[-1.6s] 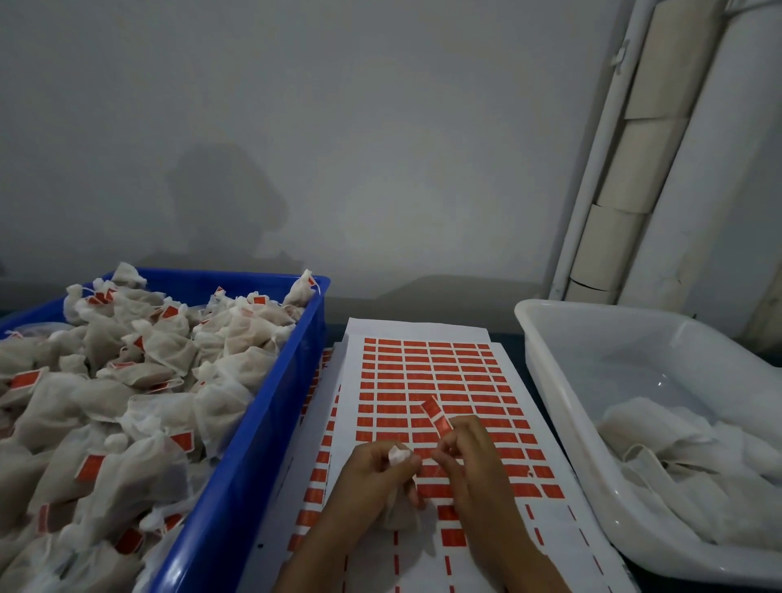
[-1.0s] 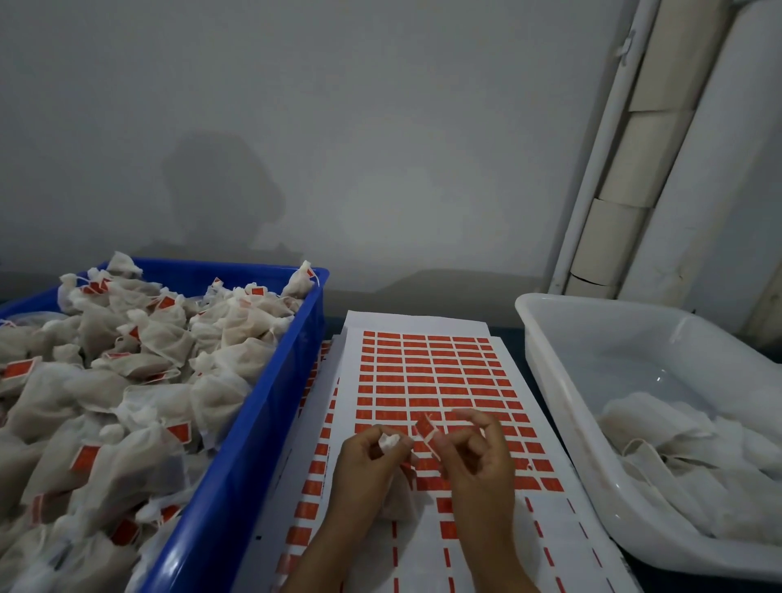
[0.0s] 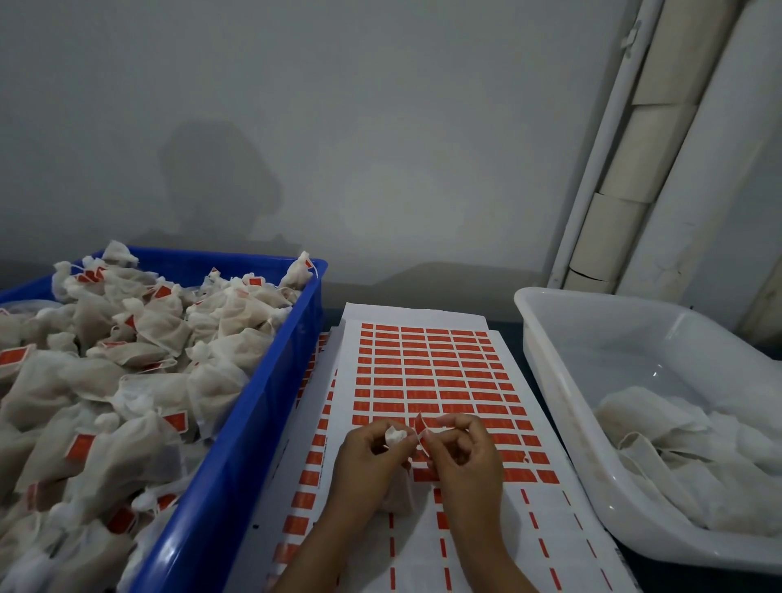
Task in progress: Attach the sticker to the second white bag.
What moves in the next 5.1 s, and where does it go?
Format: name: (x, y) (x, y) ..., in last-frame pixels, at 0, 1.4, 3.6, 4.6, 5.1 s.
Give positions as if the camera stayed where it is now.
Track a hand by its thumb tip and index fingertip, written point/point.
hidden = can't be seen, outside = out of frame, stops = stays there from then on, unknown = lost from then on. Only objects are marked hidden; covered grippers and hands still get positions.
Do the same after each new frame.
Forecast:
white drawstring bag: (398, 474) (393, 485) (385, 488) (384, 479) (385, 479)
right hand: (423, 429)/(436, 418) (435, 423)/(422, 438) (430, 448)/(420, 449) (428, 450)/(429, 440) (416, 445)/(420, 437)

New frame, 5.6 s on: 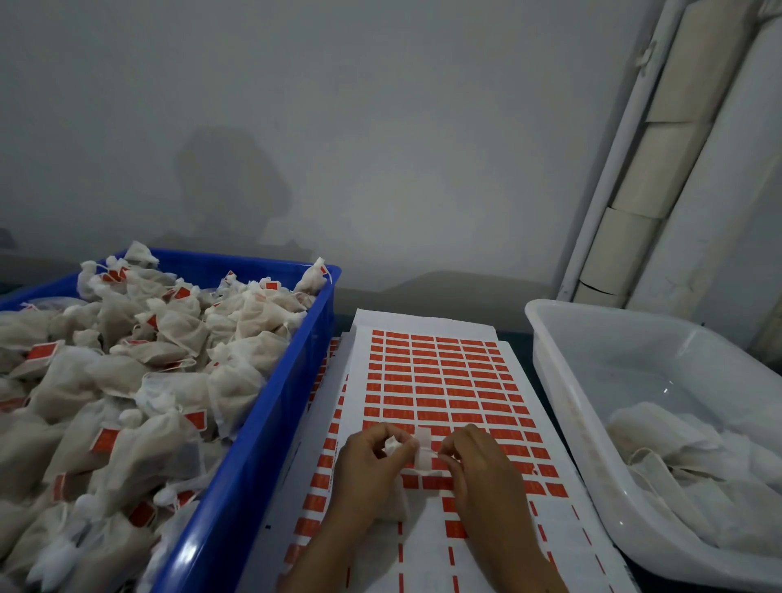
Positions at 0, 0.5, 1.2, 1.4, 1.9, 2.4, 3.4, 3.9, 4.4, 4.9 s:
left hand: (411, 434)/(411, 438) (410, 432)/(410, 437) (412, 432)/(413, 438) (413, 433)/(414, 439) (410, 432)/(413, 438) (423, 439)/(421, 442) (426, 446)/(430, 451) (433, 451)/(431, 459) stops
right hand: (430, 497)/(440, 464) (424, 457)/(428, 452) (427, 448)/(437, 434) (436, 446)/(443, 422) (426, 463)/(431, 457) (435, 442)/(431, 439) (434, 446)/(436, 450) (433, 447)/(436, 451) (432, 448)/(431, 447) (437, 444)/(425, 460)

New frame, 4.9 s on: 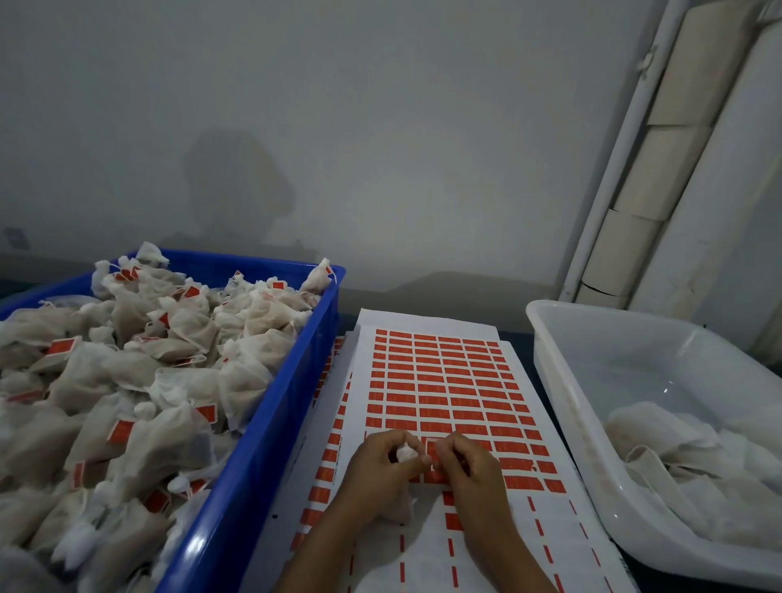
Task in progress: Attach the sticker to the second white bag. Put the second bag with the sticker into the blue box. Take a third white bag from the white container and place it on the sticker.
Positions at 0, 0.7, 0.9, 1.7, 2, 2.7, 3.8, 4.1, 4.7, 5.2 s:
white drawstring bag: (400, 488) (393, 487) (378, 420) (192, 327) (216, 333) (268, 346) stops
red sticker: (431, 450) (422, 452) hidden hidden hidden (247, 349) stops
white drawstring bag: (648, 428) (648, 428) (648, 428) (648, 428) (648, 428) (648, 428) (653, 408) (617, 345) (427, 459) (410, 441)
left hand: (430, 450)/(428, 454) (397, 481)/(390, 474) (369, 418)/(376, 423) (216, 342)/(206, 341) (309, 264)/(288, 245) (428, 436)/(421, 438) (429, 438)/(421, 439) (423, 440)/(422, 437) (419, 436)/(411, 420) (410, 427)/(402, 426)
right hand: (438, 440)/(427, 454) (445, 440)/(432, 455) (448, 434)/(439, 448) (445, 437)/(435, 451) (447, 437)/(436, 452) (458, 429)/(449, 440) (652, 394)/(675, 402) (631, 325)/(637, 329) (429, 421)/(438, 417) (432, 435)/(426, 425)

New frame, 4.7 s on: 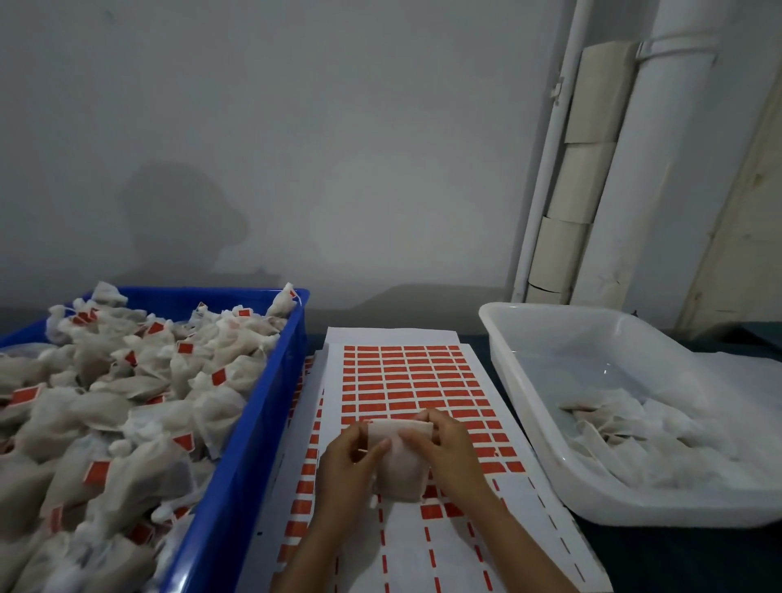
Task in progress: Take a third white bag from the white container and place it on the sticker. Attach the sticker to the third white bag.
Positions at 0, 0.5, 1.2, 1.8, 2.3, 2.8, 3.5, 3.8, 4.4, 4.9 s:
white drawstring bag: (400, 459) (382, 443) (388, 455) (387, 458) (389, 472) (385, 472) (378, 466) (380, 466) (385, 469) (389, 470)
left hand: (391, 439)/(382, 425) (381, 431)/(373, 431) (401, 447)/(388, 428) (392, 440)/(376, 432) (399, 453)/(395, 449) (398, 441)/(393, 441) (390, 434)/(380, 431) (388, 433)/(378, 427) (392, 435)/(389, 433) (411, 453)/(396, 441)
right hand: (398, 424)/(406, 419) (401, 435)/(395, 427) (415, 435)/(397, 452) (417, 430)/(414, 420) (407, 441)/(406, 442) (399, 451)/(408, 450) (418, 443)/(427, 448) (422, 438)/(429, 440) (402, 442)/(396, 437) (407, 447)/(408, 441)

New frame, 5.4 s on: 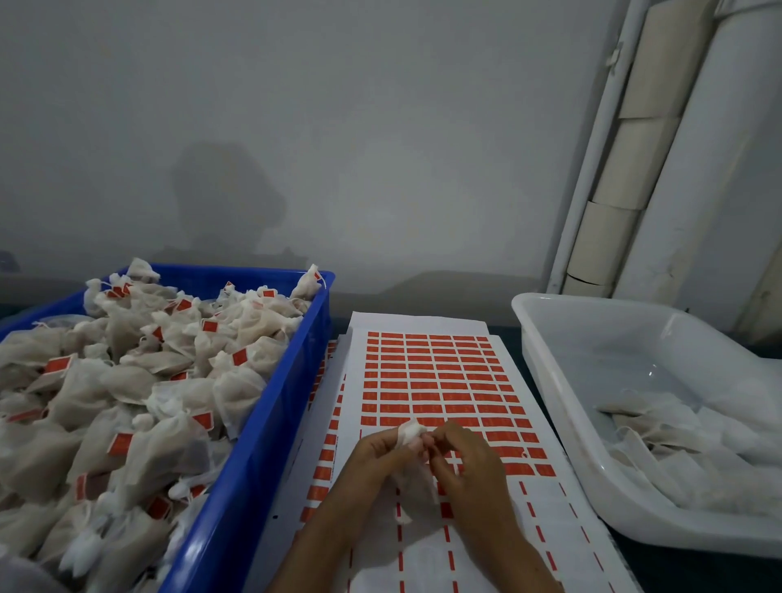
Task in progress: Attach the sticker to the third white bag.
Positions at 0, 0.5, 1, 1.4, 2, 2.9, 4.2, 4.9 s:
white drawstring bag: (413, 468) (414, 462) (408, 460) (416, 464) (415, 465) (416, 476) (425, 485) (423, 473)
left hand: (418, 438)/(431, 439) (423, 439)/(437, 435) (413, 436)/(412, 421) (416, 436)/(417, 424) (419, 437)/(413, 435) (426, 446)/(404, 433) (439, 454)/(422, 433) (428, 439)/(409, 425)
right hand: (417, 442)/(422, 430) (422, 441)/(423, 437) (428, 451)/(419, 437) (415, 452)/(418, 432) (417, 445)/(420, 445) (404, 463)/(420, 450) (435, 436)/(432, 438) (428, 437)/(426, 433)

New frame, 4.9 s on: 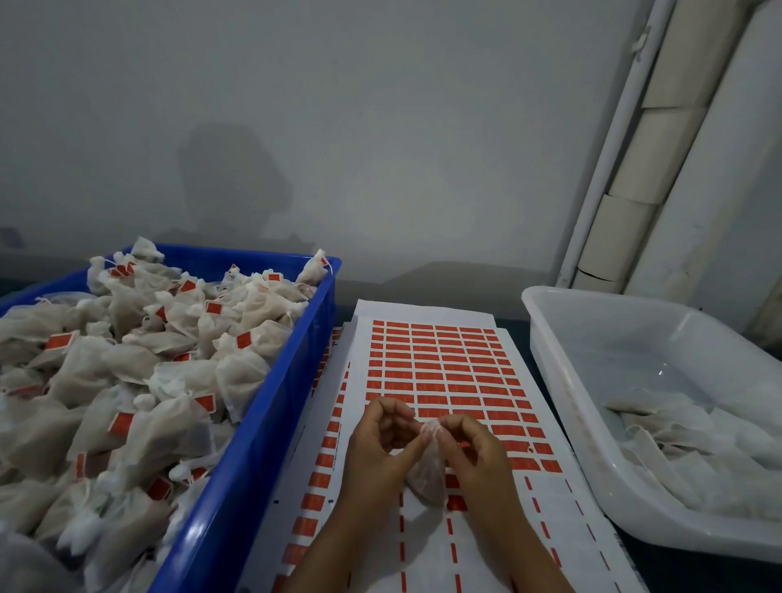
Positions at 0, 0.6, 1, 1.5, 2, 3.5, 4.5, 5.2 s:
white drawstring bag: (428, 465) (424, 468) (423, 468) (424, 472) (425, 466) (431, 477) (410, 456) (419, 450)
left hand: (433, 431)/(415, 416) (425, 428)/(420, 418) (424, 429)/(420, 425) (421, 433)/(417, 424) (425, 426)/(432, 432) (455, 453)/(449, 446) (410, 421)/(427, 447) (431, 431)/(434, 442)
right hand: (434, 429)/(432, 425) (418, 435)/(416, 435) (430, 433)/(426, 424) (426, 440)/(422, 439) (444, 425)/(440, 426) (457, 420)/(450, 428) (429, 430)/(426, 414) (431, 447)/(435, 446)

